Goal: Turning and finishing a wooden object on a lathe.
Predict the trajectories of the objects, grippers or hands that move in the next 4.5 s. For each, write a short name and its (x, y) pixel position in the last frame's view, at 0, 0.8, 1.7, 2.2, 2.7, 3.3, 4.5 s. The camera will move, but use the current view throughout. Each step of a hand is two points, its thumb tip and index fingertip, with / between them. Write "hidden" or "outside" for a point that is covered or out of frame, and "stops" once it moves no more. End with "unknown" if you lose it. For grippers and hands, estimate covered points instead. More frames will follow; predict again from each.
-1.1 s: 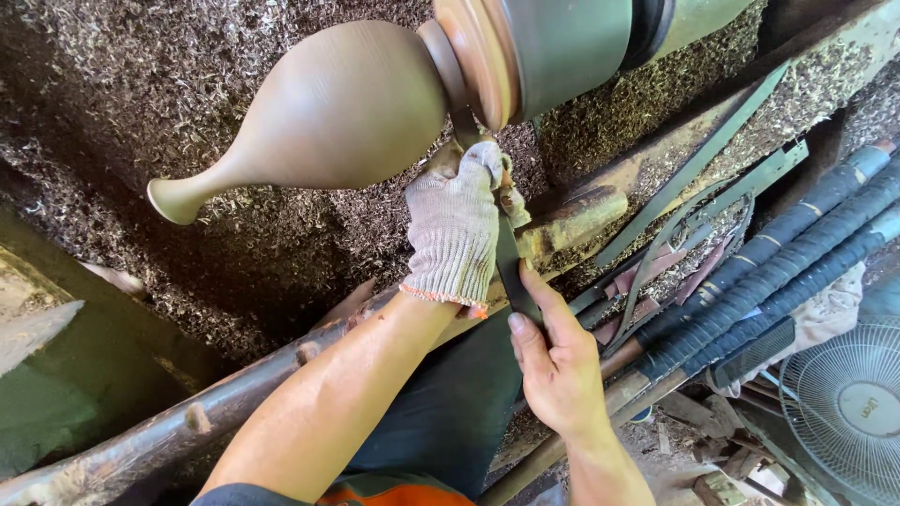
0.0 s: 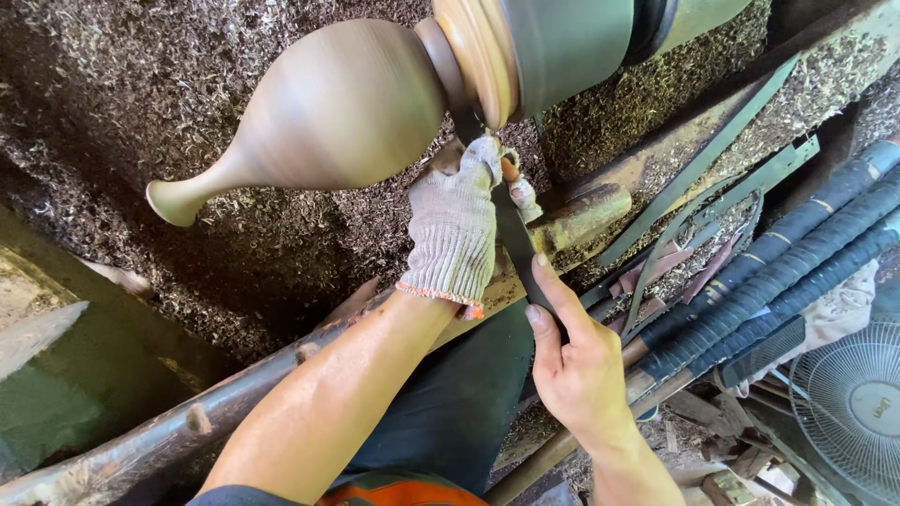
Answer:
flat dark steel scraper: (512, 232) (494, 242) (486, 241) (472, 248) (651, 275) (625, 281) hidden
left hand: (491, 142)/(500, 163) (476, 146)/(491, 145) (428, 183)/(441, 182) (415, 176)/(432, 173) (447, 241)/(443, 180) (342, 174)/(227, 30) (442, 375)/(410, 277)
right hand: (530, 311)/(540, 263) (509, 319)/(511, 268) (539, 303)/(526, 259) (516, 311)/(509, 269) (621, 347)/(643, 319) (598, 317)/(626, 300) (507, 482)/(509, 432)

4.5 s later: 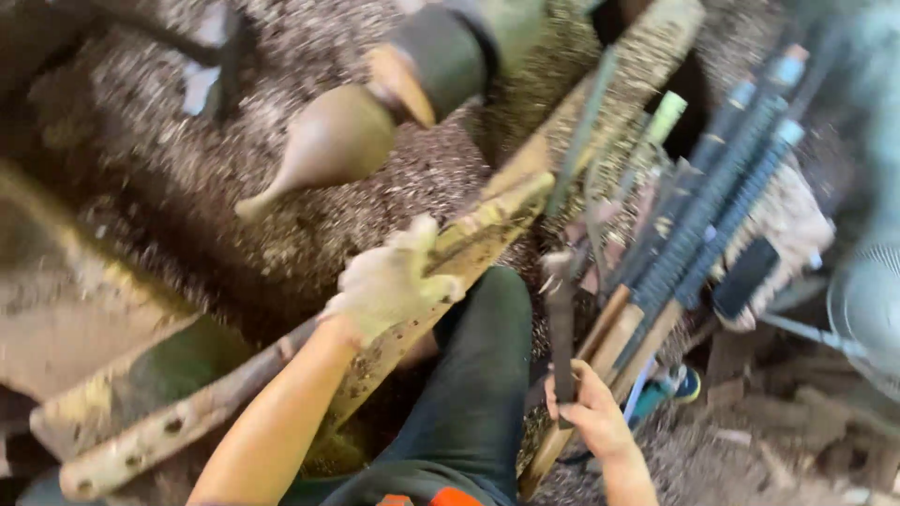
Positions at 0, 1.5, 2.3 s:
long dark steel turning blade: (561, 337) (470, 251) (469, 238)
left hand: (462, 292)/(426, 245) (402, 184)/(409, 184) (410, 169)/(421, 171)
right hand: (560, 414)/(550, 378) (520, 306)/(506, 275) (514, 291)/(501, 263)

